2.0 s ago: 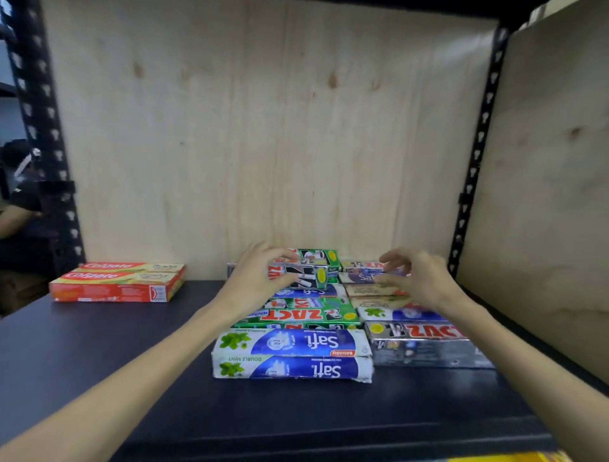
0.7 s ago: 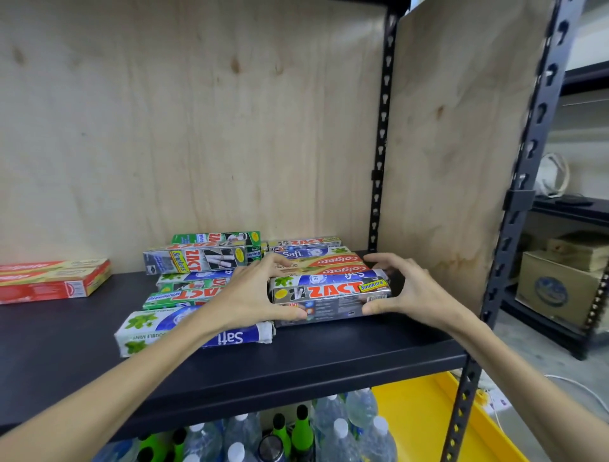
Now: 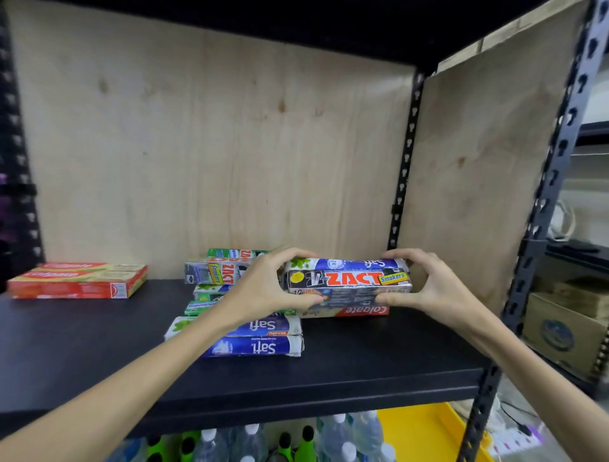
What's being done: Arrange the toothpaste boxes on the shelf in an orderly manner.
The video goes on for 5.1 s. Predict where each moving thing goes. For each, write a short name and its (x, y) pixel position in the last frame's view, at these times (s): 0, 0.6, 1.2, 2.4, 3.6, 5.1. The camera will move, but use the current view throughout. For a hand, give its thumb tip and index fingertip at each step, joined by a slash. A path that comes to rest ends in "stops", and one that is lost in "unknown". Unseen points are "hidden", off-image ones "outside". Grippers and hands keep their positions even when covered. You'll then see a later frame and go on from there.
silver Zact toothpaste box: (348, 286) (235, 279) (227, 283) stops
blue and white Safi toothpaste box: (346, 265) (235, 262) (231, 268) stops
red and gold Colgate toothpaste box: (344, 311) (344, 311) (344, 311) (348, 305) (407, 350) (162, 326)
left hand: (321, 300)/(317, 259) (206, 292)/(209, 257) (208, 294)/(209, 253) (337, 312)/(322, 287) (428, 370)/(406, 348) (102, 341)/(111, 294)
right hand: (381, 303)/(385, 257) (259, 291)/(271, 254) (253, 288)/(264, 256) (373, 319)/(383, 296) (422, 378)/(433, 357) (203, 343)/(225, 302)

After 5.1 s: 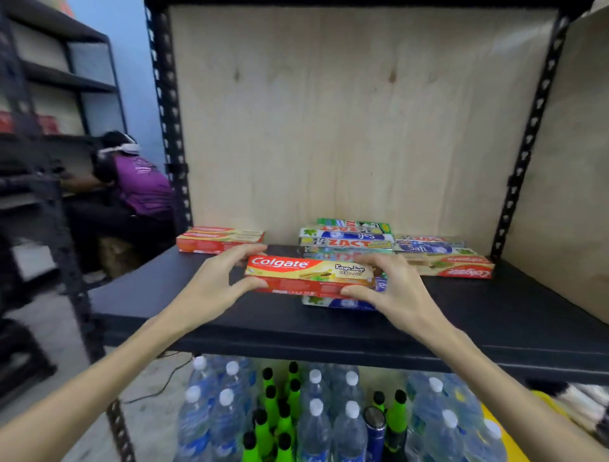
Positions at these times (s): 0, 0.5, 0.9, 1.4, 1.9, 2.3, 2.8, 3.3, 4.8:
red and gold Colgate toothpaste box: (309, 274) (207, 258) (212, 250) stops
red and gold Colgate toothpaste box: (447, 265) (447, 265) (447, 265) (447, 265) (447, 265) (447, 265) (447, 265) (437, 263) (482, 302)
left hand: (268, 281)/(267, 247) (170, 262)/(175, 247) (178, 254)/(176, 243) (185, 250)/(178, 237) (191, 255)/(174, 227) (207, 258)/(192, 230) (323, 260)/(310, 227) (433, 254)/(416, 240) (542, 343)/(502, 303)
right hand: (345, 290)/(354, 260) (225, 261)/(245, 248) (230, 257)/(251, 240) (228, 255)/(248, 247) (225, 255)/(250, 237) (217, 259)/(241, 234) (333, 264)/(357, 234) (468, 268)/(488, 248) (546, 339)/(516, 328)

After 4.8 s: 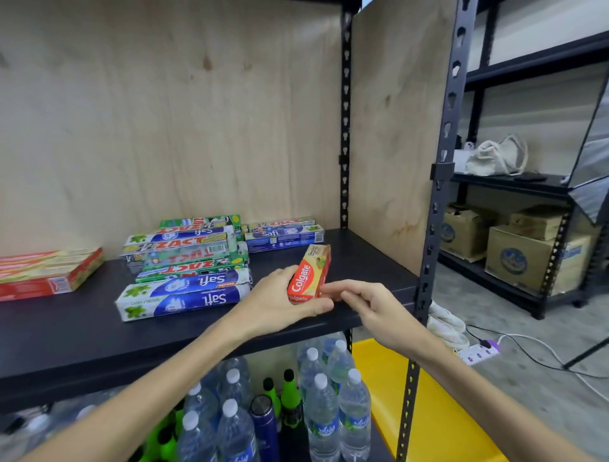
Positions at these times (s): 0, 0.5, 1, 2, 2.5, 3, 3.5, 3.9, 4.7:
red and gold Colgate toothpaste box: (310, 272) (327, 275) (298, 261) outside (10, 295) outside outside stops
left hand: (331, 298)/(315, 270) (296, 286)/(284, 263) (249, 267)/(239, 237) outside outside outside outside (104, 247)/(111, 243) (174, 239)/(154, 224)
right hand: (344, 293)/(322, 290) (351, 275)/(369, 247) (332, 268)/(350, 233) (5, 309)/(44, 287) (16, 300)/(57, 280) (10, 299)/(59, 267) (20, 312)/(58, 262) (148, 284)/(188, 234) (195, 267)/(228, 216)

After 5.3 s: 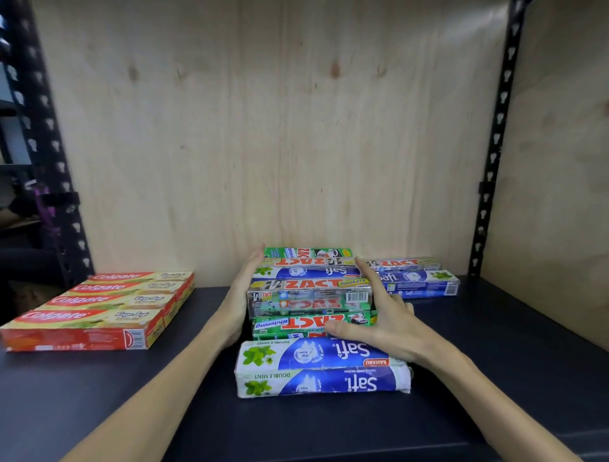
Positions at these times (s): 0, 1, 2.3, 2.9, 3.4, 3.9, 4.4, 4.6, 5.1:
silver Zact toothpaste box: (309, 292) (320, 292) (365, 290) (372, 290) stops
blue and white Safi toothpaste box: (306, 271) (316, 272) (358, 270) stops
blue and white Safi toothpaste box: (323, 367) (323, 367) (323, 367) (323, 367) (371, 374) (262, 403) (194, 384) (197, 382) (215, 342)
stack of mostly green Zact toothpaste boxes: (312, 312) (320, 313) (353, 313) (353, 311) (361, 312) stops
left hand: (271, 249)/(287, 262) (285, 263)/(278, 242) (319, 261)/(313, 247) (309, 254)/(295, 244) (328, 377)/(275, 311) (213, 418)/(185, 379) (169, 461)/(164, 382) (153, 435)/(162, 378) (155, 353)/(164, 308)
right hand: (328, 324)/(358, 254) (340, 283)/(351, 237) (387, 278)/(390, 237) (427, 285)/(430, 251) (447, 413)/(449, 356) outside/(319, 436) (191, 461)/(188, 412) (219, 405)/(231, 344) (238, 355)/(249, 289)

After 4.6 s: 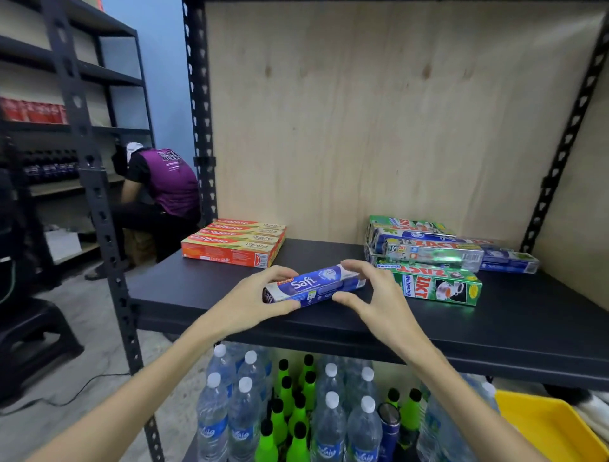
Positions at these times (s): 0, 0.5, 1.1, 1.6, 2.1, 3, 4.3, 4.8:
blue and white Safi toothpaste box: (419, 236) (419, 236) (419, 236) (419, 236) (419, 236) (422, 235) (315, 281) (319, 296)
blue and white Safi toothpaste box: (315, 285) (319, 268) (323, 240) (322, 238) stops
left hand: (299, 302)/(298, 277) (288, 265)/(291, 240) (297, 238)/(298, 226) (299, 238)/(300, 219) (295, 237)/(299, 219) (386, 230)/(383, 230) (266, 285)/(259, 267) (266, 291)/(257, 273)
right hand: (336, 294)/(342, 263) (339, 274)/(344, 236) (342, 245)/(346, 220) (346, 246)/(346, 215) (338, 237)/(348, 216) (468, 230)/(470, 228) (351, 292)/(362, 275) (362, 314)/(373, 289)

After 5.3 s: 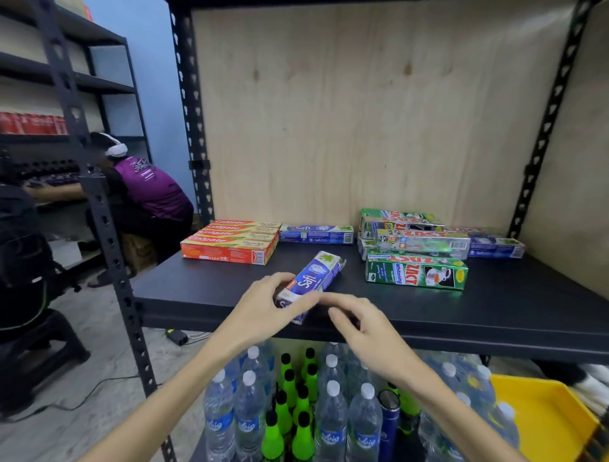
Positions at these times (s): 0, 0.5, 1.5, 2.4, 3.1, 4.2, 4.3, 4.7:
blue and white Safi toothpaste box: (311, 281) (308, 280) (317, 241) stops
blue and white Safi toothpaste box: hidden hidden hidden (486, 242) (486, 242) (522, 265) (539, 277) (577, 321)
left hand: (315, 292)/(302, 276) (282, 290)/(277, 268) (295, 242)/(293, 219) (324, 245)/(320, 217) (469, 227)/(453, 210) (506, 260)/(498, 236) (511, 268)/(504, 244) (528, 310)/(526, 280)
right hand: (330, 310)/(315, 296) (338, 282)/(341, 243) (334, 246)/(344, 216) (332, 229)/(338, 209) (504, 242)/(519, 222) (538, 285)/(554, 269) (560, 300)/(578, 283) outside

